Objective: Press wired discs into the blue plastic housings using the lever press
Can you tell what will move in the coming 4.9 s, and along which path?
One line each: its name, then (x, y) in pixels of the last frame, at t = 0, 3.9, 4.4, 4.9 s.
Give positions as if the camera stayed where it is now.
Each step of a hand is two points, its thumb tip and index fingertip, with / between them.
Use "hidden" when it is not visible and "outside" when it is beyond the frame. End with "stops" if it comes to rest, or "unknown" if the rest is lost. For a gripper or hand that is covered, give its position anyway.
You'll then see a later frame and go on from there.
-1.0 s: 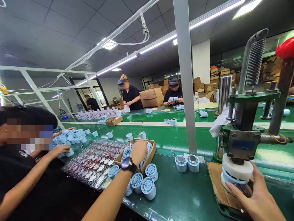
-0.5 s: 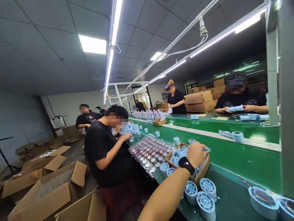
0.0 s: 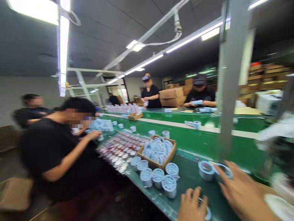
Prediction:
blue housing with wired disc: (223, 173) (291, 206) (293, 203) outside
left hand: (205, 217)/(205, 198) (211, 165)/(201, 152) (172, 144)/(171, 142) (173, 135)/(170, 134)

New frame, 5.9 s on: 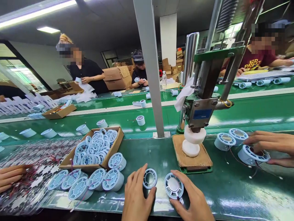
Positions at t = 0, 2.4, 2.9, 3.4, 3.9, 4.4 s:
press lever with red knob: (236, 55) hidden (229, 52) (248, 41) stops
blue housing with wired disc: (174, 186) (192, 147) (192, 147) (192, 147) (193, 148) (214, 141)
blue housing with wired disc: (141, 120) (141, 120) (143, 131) (157, 157) stops
blue slotted ring cover: hidden hidden hidden (109, 139) (144, 176) hidden
left hand: (150, 185)/(147, 166) (141, 107)/(139, 106) (153, 121)/(149, 122) (114, 138)/(116, 136) (138, 167)/(142, 159) unknown

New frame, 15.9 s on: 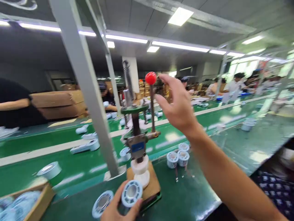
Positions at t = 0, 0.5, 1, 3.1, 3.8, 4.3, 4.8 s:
press lever with red knob: (152, 104) (147, 105) (178, 149) (152, 113) stops
blue housing with wired disc: (103, 205) (103, 205) (103, 205) (103, 205) outside outside outside
right hand: (156, 95)/(155, 78) (146, 61)/(139, 73) (185, 150)/(175, 140) unknown

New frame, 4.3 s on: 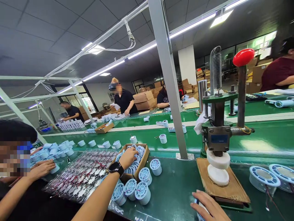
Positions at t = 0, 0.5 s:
blue housing with wired disc: (199, 197) (213, 208)
blue slotted ring cover: (135, 149) (161, 179)
left hand: (139, 157)/(138, 155) (157, 171)/(158, 169)

